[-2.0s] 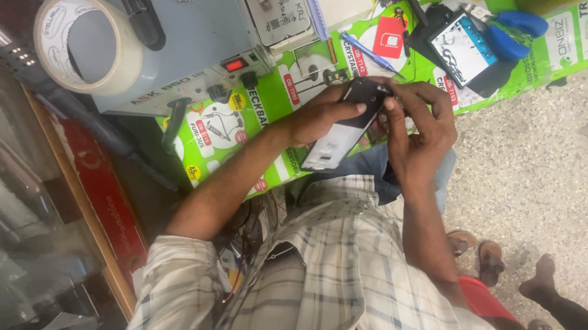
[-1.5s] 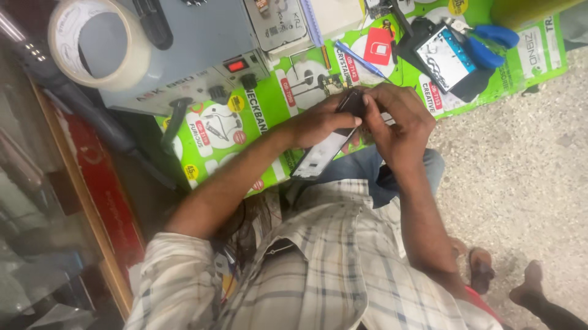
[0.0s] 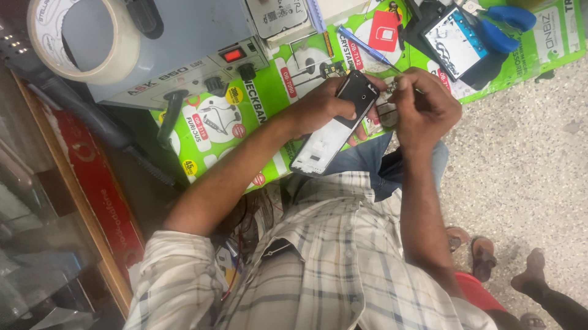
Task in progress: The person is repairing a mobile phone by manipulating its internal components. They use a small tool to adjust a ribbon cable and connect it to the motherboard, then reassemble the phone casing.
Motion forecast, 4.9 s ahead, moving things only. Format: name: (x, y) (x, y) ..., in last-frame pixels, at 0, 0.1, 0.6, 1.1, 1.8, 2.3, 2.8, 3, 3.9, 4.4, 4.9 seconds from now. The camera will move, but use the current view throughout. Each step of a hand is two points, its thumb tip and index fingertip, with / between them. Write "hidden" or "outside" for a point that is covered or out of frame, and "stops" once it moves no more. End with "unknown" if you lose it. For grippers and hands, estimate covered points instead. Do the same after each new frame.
black and silver phone chassis: (334, 124) (336, 124) (336, 121) (339, 110) (344, 118) (343, 117) (342, 113) (341, 112) (347, 131) (342, 130) (335, 130)
left hand: (352, 116)/(383, 88) (353, 117)/(386, 89) (354, 111)/(382, 84) (352, 103)/(384, 62) (355, 114)/(394, 72) (355, 108)/(388, 72) (361, 95)/(381, 65) (359, 94)/(379, 65) (359, 112)/(367, 103) (380, 107)/(380, 104) (374, 107)/(373, 106)
right hand: (402, 77)/(402, 76) (414, 77)/(410, 78) (428, 89)/(418, 91) (433, 95)/(422, 98) (404, 102)/(409, 98) (458, 102)/(441, 106) (447, 100)/(431, 107) (447, 103)/(433, 108) (427, 98)/(415, 103) (394, 94)/(393, 97) (393, 100)/(387, 93)

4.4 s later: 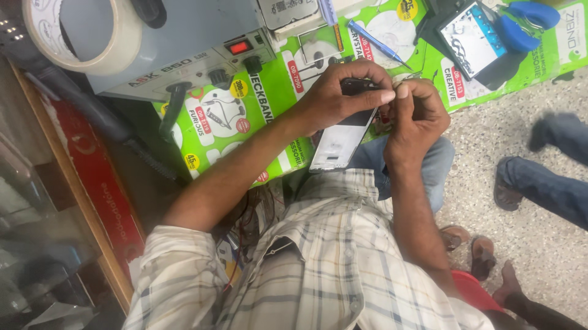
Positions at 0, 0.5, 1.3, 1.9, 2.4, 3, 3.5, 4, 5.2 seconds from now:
tiny thin dark phone part: hidden hidden hidden hidden (391, 100) (382, 95) (380, 95) (381, 99) hidden
left hand: (387, 99)/(387, 96) (381, 100)/(380, 99) (381, 99)/(378, 98) (381, 92)/(383, 92) (379, 99)/(387, 96) (375, 97)/(373, 95) (376, 98)/(370, 97) (379, 100)/(371, 99) (379, 79)/(378, 83)
right hand: (402, 87)/(401, 90) (400, 93)/(394, 86) (411, 87)/(404, 88) (422, 106)/(427, 98) (405, 104)/(408, 97) (390, 96)/(393, 91) (386, 97)/(387, 93) (386, 100)/(389, 97) (414, 91)/(408, 89)

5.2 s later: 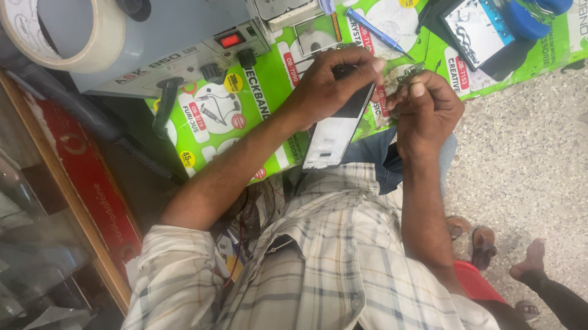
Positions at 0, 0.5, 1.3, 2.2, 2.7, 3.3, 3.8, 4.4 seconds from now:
black and silver phone chassis: (338, 116) (338, 120) (347, 121) (354, 124) (348, 110) (337, 124) (339, 124) (349, 127)
left hand: (380, 73)/(379, 77) (378, 91)/(375, 90) (355, 98)/(394, 56) (383, 128)/(399, 61) (391, 96)/(366, 41) (376, 75)/(359, 73) (361, 78)/(371, 88) (383, 86)/(388, 86)
right hand: (416, 85)/(411, 84) (394, 87)/(394, 87) (431, 83)/(428, 79) (434, 85)/(434, 80) (439, 87)/(439, 81) (438, 85)/(435, 78) (411, 87)/(411, 81) (400, 88)/(401, 83)

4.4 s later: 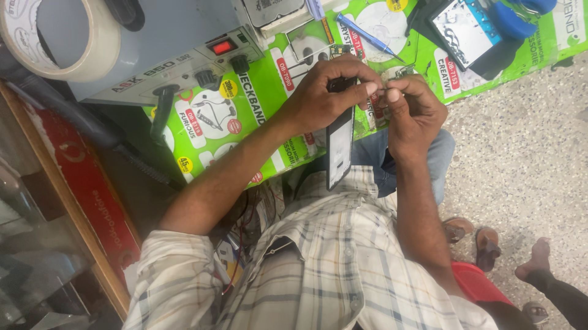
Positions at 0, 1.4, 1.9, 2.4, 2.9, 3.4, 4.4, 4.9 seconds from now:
left hand: (372, 90)/(378, 90) (368, 94)/(365, 93) (370, 95)/(364, 94) (371, 86)/(370, 89) (371, 93)/(366, 92) (374, 87)/(374, 78) (371, 90)/(370, 90) (373, 80)/(373, 75)
right hand: (390, 92)/(390, 87) (380, 93)/(381, 89) (387, 91)/(387, 89) (394, 88)/(392, 88) (389, 90)/(386, 85) (387, 91)/(390, 88) (380, 90)/(384, 84) (409, 84)/(406, 83)

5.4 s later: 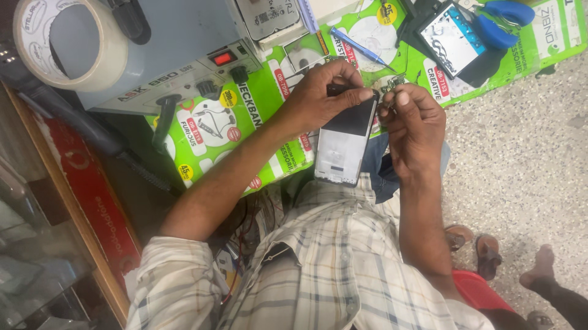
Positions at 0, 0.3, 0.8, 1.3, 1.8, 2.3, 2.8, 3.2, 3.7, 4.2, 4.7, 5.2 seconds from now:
black and silver phone chassis: (345, 135) (354, 130) (335, 114) (334, 116) stops
tiny thin dark phone part: hidden hidden (392, 86) (370, 77) (369, 80) hidden hidden hidden hidden hidden hidden hidden
left hand: (368, 96)/(357, 87) (364, 109)/(348, 84) (359, 87)/(363, 64) (358, 89)/(364, 62) (361, 91)/(368, 65) (365, 96)/(370, 70) (365, 96)/(371, 69) (364, 97)/(371, 71) (360, 84)/(367, 71) (361, 82)/(366, 73) (356, 80)/(363, 71) (354, 81)/(363, 72)
right hand: (403, 97)/(400, 92) (403, 100)/(404, 88) (394, 95)/(409, 80) (376, 82)/(409, 74) (375, 83)/(411, 80) (380, 83)/(420, 72) (381, 82)/(419, 72) (382, 81)/(420, 73) (377, 81)/(399, 86) (375, 81)/(399, 84) (391, 77)/(411, 84) (376, 87)/(384, 75)

